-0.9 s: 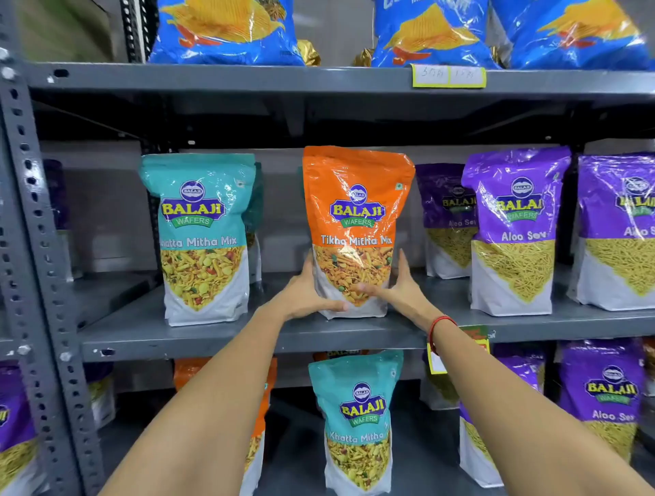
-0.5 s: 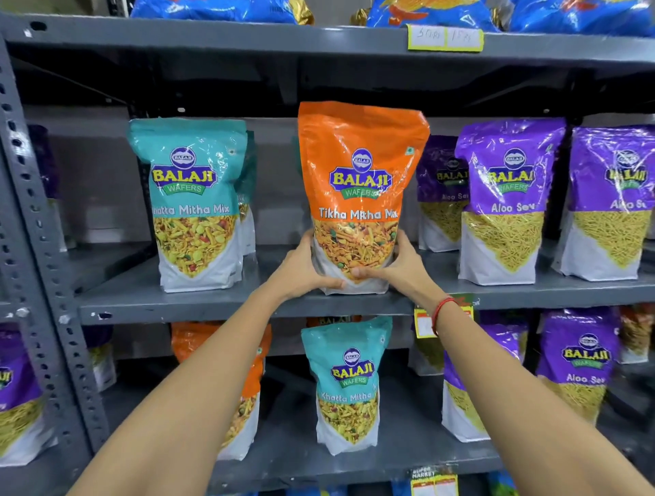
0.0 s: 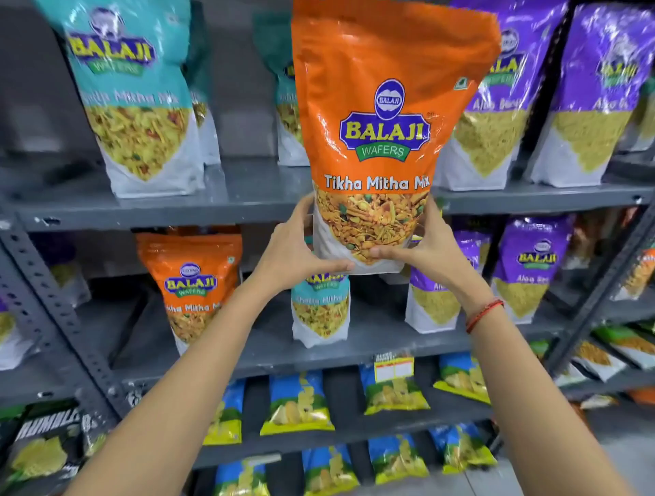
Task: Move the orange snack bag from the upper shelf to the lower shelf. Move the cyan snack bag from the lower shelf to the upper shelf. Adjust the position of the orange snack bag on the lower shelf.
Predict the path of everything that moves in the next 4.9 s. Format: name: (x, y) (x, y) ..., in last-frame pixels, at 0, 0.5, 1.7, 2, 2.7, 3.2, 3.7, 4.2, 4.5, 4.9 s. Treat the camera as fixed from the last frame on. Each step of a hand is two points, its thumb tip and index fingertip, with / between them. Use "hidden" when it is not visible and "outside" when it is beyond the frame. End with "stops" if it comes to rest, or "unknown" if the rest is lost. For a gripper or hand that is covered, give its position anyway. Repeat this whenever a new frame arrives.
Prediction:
orange Balaji Tikha Mitha snack bag: (379, 143) (390, 269) (385, 291) (385, 291) (385, 291) (385, 291) (385, 291) (385, 291) (385, 291) (390, 294)
cyan Balaji Khatta Mitha snack bag: (320, 299) (320, 299) (320, 299) (321, 280) (296, 297) (306, 69) (312, 74) (315, 89) (315, 149) (315, 149)
left hand: (358, 263)/(323, 196) (385, 337)/(351, 287) (311, 332)/(282, 307) (319, 336)/(299, 310) (284, 354)/(264, 316) (280, 174)/(266, 137) (297, 161)/(289, 141) (300, 155)/(279, 133) (334, 257)/(327, 243) (373, 343)/(344, 309)
right hand: (369, 253)/(398, 194) (385, 330)/(407, 286) (331, 336)/(348, 314) (329, 334)/(341, 314) (303, 356)/(318, 328) (309, 172)/(330, 164) (323, 155)/(351, 164) (339, 169)/(360, 153) (403, 269)/(416, 263) (386, 340)/(408, 312)

